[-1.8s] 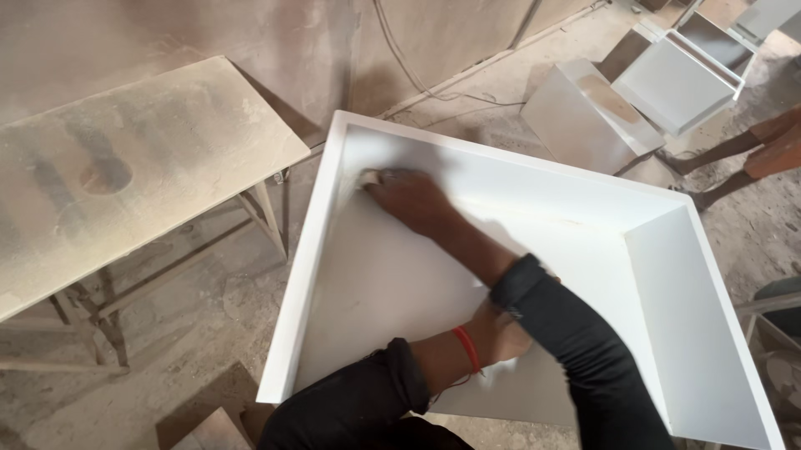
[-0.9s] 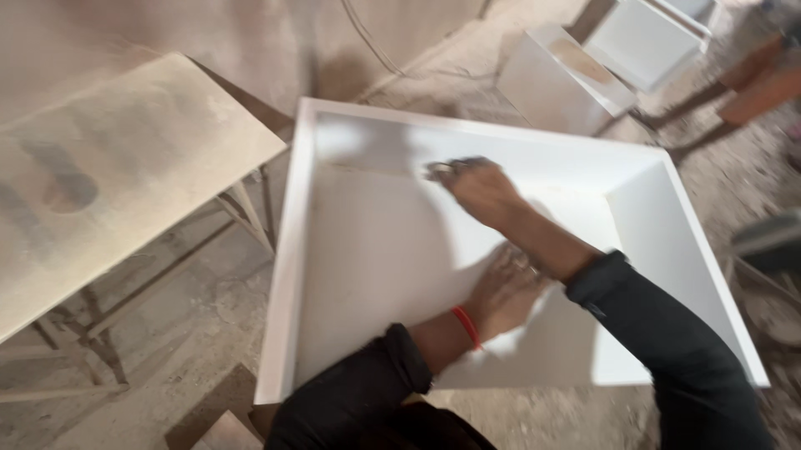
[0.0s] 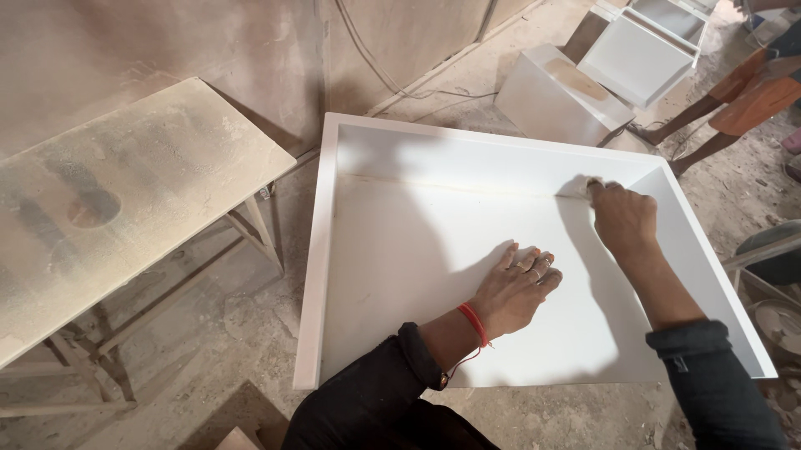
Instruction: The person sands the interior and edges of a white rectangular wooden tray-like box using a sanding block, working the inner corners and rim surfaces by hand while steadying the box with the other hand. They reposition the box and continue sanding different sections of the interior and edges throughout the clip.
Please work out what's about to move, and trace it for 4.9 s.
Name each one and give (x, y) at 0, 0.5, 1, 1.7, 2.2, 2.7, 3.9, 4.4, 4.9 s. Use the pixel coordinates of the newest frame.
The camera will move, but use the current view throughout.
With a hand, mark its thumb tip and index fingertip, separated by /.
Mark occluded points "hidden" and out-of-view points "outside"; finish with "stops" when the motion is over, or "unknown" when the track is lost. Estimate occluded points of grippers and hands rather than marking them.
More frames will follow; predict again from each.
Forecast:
white rectangular wooden tray box: (488, 256) (495, 265) (508, 257) (506, 263) (513, 263) (528, 262) (524, 259) (513, 259) (499, 263)
beige sandpaper sanding pad: (595, 186) (515, 186) (528, 185) (453, 178) (500, 189) (480, 188) (402, 175) (504, 184) (441, 179)
left hand: (535, 294)/(553, 273) (547, 299)/(566, 277) (561, 291)/(575, 274) (559, 299)/(572, 285) (562, 312)/(574, 284) (560, 302)/(569, 282) (567, 296)/(575, 280) (565, 297)/(573, 284) (541, 299)/(561, 286)
right hand: (593, 204)/(594, 196) (523, 189)/(532, 179) (531, 181)/(544, 183) (457, 180)/(463, 175) (503, 189)/(509, 184) (483, 194)/(477, 189) (416, 178)/(421, 179) (505, 185)/(509, 177) (449, 188)/(440, 180)

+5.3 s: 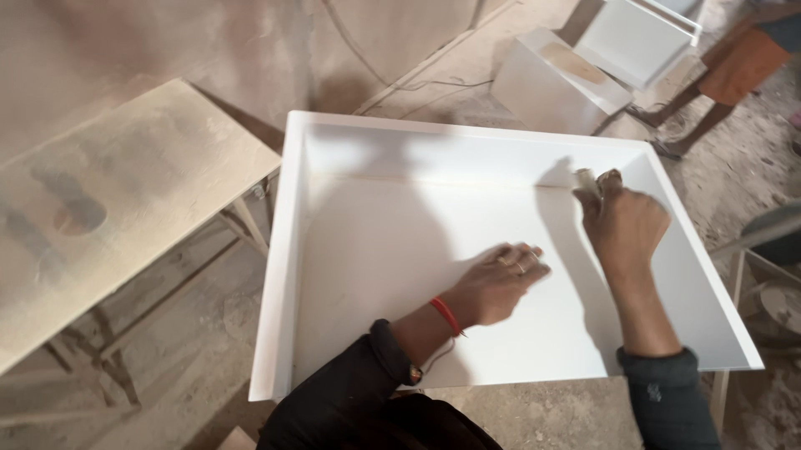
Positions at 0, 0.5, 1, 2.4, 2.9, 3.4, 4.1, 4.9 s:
white rectangular wooden tray box: (466, 250) (457, 250) (457, 250) (457, 250) (457, 251) (460, 245) (453, 242) (446, 240)
beige sandpaper sanding pad: (587, 184) (569, 240) (514, 283) (559, 276) (541, 182) (573, 188) (528, 185) (582, 198)
left hand: (517, 284)/(548, 262) (543, 254)/(540, 247) (511, 214)/(509, 223) (543, 263)/(532, 253) (505, 184)/(508, 182) (547, 195)/(547, 193) (501, 195)/(503, 190) (565, 195)/(565, 195)
right hand: (580, 197)/(604, 196) (572, 241)/(564, 251) (521, 276)/(513, 282) (546, 285)/(538, 290) (566, 303)/(571, 292) (558, 307)/(570, 294) (546, 309)/(557, 290) (537, 312)/(551, 288)

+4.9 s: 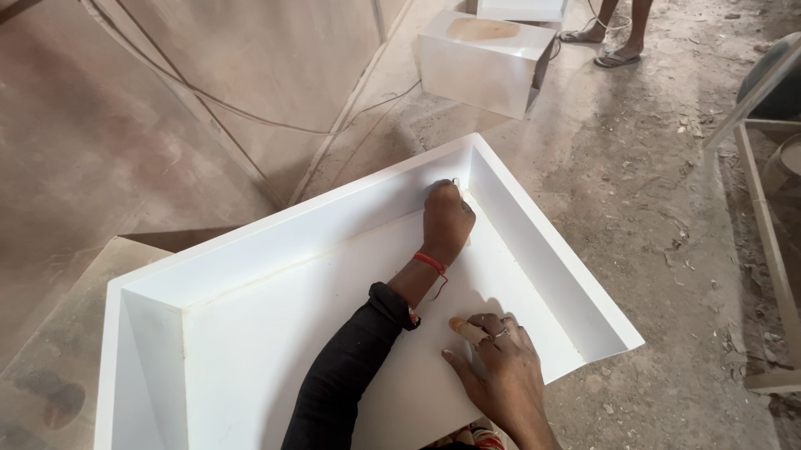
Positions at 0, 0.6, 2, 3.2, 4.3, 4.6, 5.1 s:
white rectangular wooden tray box: (350, 310) (343, 305) (344, 304) (355, 305) (362, 305) stops
beige sandpaper sanding pad: (461, 206) (469, 204) (469, 203) (449, 285) stops
left hand: (457, 202)/(456, 202) (464, 195)/(460, 195) (467, 191)/(458, 188) (462, 229)/(453, 204) (468, 217)/(474, 184) (467, 217)/(475, 184) (474, 220)/(482, 189)
right hand: (449, 357)/(456, 323) (448, 353)/(459, 329) (456, 352)/(469, 331) (466, 348)/(477, 336) (464, 349)/(477, 335) (464, 348)/(474, 328) (465, 347)/(482, 334)

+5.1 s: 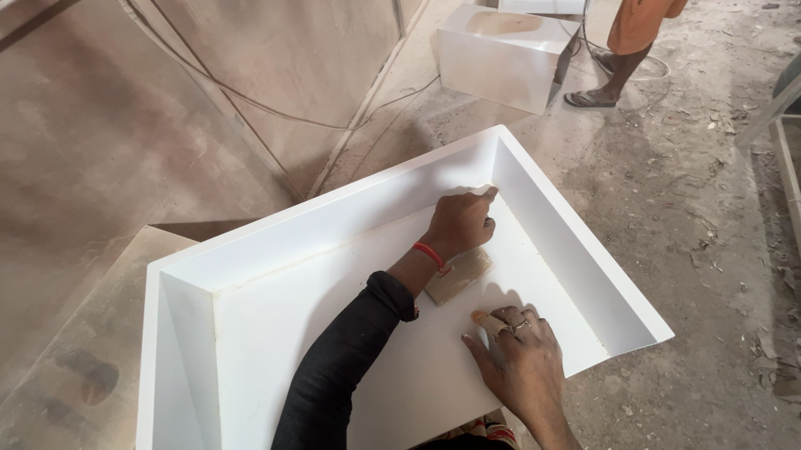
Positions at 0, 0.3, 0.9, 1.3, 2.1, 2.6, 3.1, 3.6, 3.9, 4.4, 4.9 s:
white rectangular wooden tray box: (378, 297) (374, 295) (374, 294) (380, 296) (378, 296) (374, 297) (370, 296) (370, 296) (370, 296) (367, 296) (365, 288)
left hand: (484, 219)/(494, 189) (472, 224)/(499, 207) (481, 209)/(486, 182) (484, 210)/(494, 183) (467, 221)/(485, 206) (491, 211)/(491, 186) (558, 316)/(536, 314) (538, 259)/(523, 251) (358, 192)/(339, 160) (232, 349)/(238, 311) (235, 335)/(235, 304)
right hand: (470, 339)/(486, 328) (471, 340)/(484, 327) (470, 339)/(484, 332) (472, 338)/(485, 322) (475, 341)/(487, 326) (474, 342)/(485, 325) (544, 374)/(544, 369) (581, 402)/(610, 391) (462, 326)/(470, 277) (466, 313)/(480, 298) (446, 286)/(467, 265)

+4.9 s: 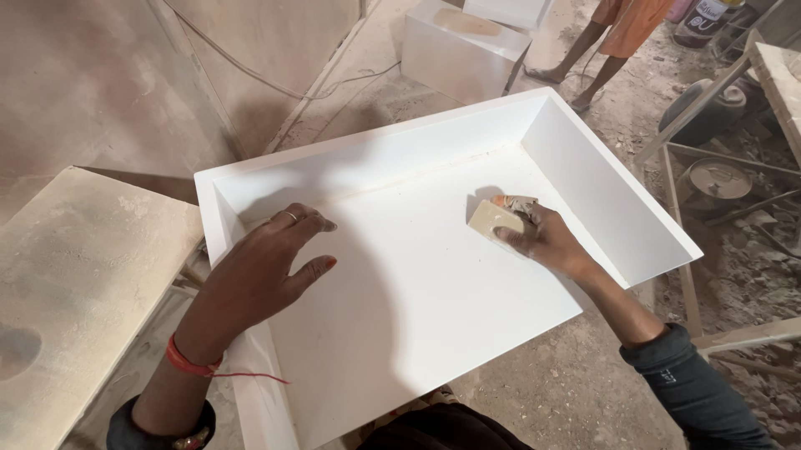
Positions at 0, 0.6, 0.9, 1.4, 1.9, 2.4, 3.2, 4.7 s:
white rectangular wooden tray box: (419, 238) (426, 237) (428, 238) (438, 239) (434, 243) (434, 243) (441, 245) (443, 241)
beige sandpaper sanding pad: (496, 221) (512, 164) (407, 219) (446, 177) (426, 202) (521, 149) (548, 151) (505, 222)
left hand: (334, 264)/(329, 231) (334, 259)/(325, 227) (327, 247)/(325, 224) (327, 242)/(326, 227) (331, 247)/(328, 228) (339, 249)/(332, 230) (345, 250)/(335, 230) (348, 262)/(335, 237)
right hand: (502, 238)/(513, 222) (517, 173)/(518, 163) (422, 231)/(396, 208) (460, 184)/(451, 172) (458, 219)/(440, 202) (530, 162)/(531, 160) (551, 160)/(565, 148) (567, 169)/(549, 143)

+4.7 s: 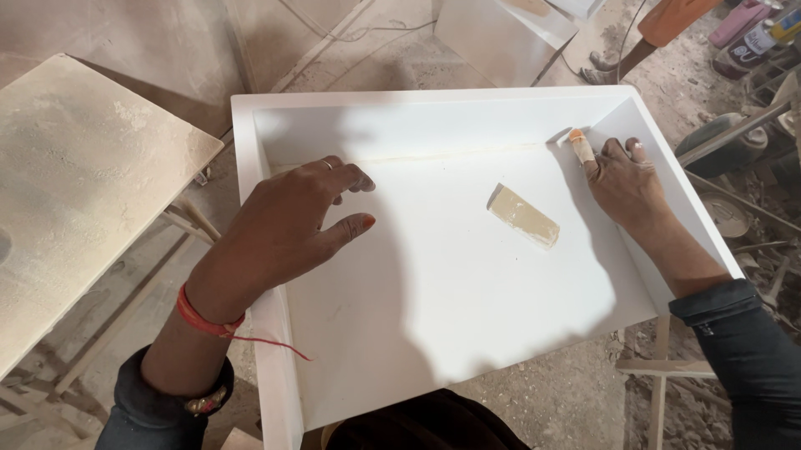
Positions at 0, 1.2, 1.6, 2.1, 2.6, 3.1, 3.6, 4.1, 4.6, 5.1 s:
right hand: (600, 175)/(589, 144) (595, 162)/(587, 130) (588, 162)/(581, 139) (599, 187)/(599, 172) (607, 183)/(604, 163) (587, 188)/(583, 167) (593, 192)/(595, 173) (592, 183)/(595, 160) (584, 177)/(598, 155) (606, 195)/(612, 172)

